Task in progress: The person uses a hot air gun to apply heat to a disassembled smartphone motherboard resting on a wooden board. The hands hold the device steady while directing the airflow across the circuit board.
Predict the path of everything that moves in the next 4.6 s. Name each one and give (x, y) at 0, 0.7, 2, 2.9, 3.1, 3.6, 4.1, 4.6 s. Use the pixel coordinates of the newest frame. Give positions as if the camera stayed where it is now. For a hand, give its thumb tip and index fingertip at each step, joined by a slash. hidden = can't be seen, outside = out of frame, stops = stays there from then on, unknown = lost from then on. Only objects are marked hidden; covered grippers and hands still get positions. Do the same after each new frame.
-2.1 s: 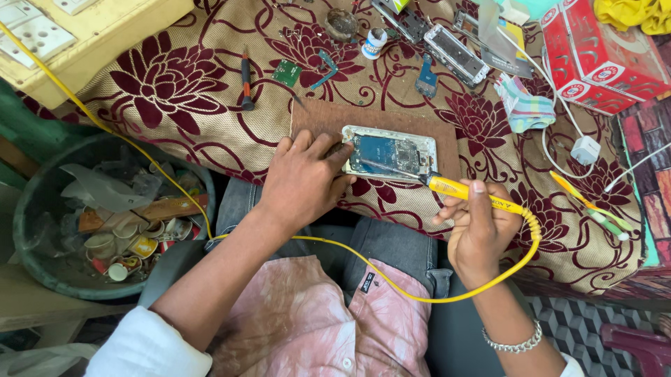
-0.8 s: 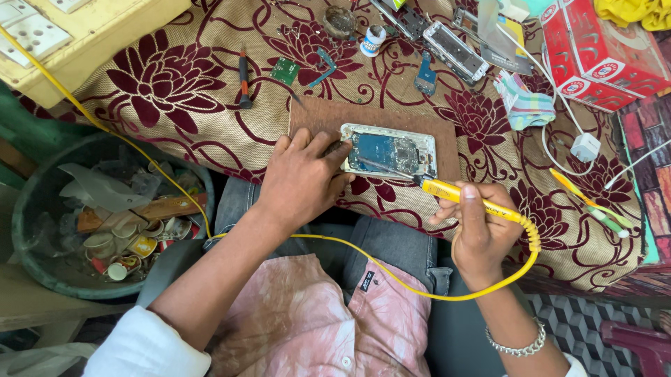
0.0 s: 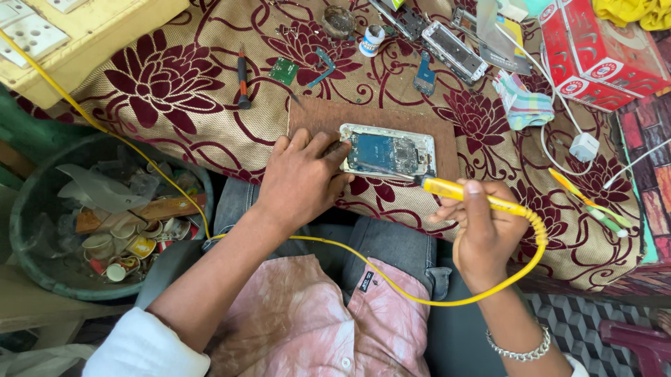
right hand: (473, 185)/(461, 185) (474, 184)/(462, 184) (477, 187)/(462, 184) (477, 187)/(464, 184) (476, 188)/(462, 185) (484, 187)/(469, 186) stops

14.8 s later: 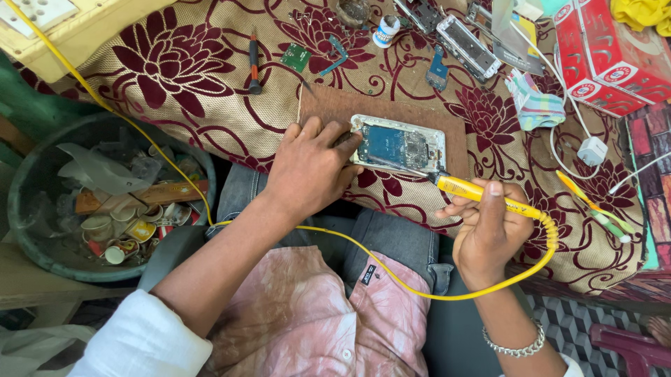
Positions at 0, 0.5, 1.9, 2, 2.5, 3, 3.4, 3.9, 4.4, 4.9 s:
yellow soldering iron: (470, 191) (467, 191) (460, 200) (459, 200) (461, 196) (464, 199) (455, 203) (457, 207) (466, 198) (463, 199)
right hand: (496, 185)/(479, 185) (489, 187)/(476, 186) (477, 197)/(468, 195) (477, 197)/(469, 195) (477, 190)/(467, 193) (478, 194)/(471, 195) (467, 203)/(465, 202) (469, 204)/(467, 203) (485, 192)/(474, 196) (481, 192)/(470, 201)

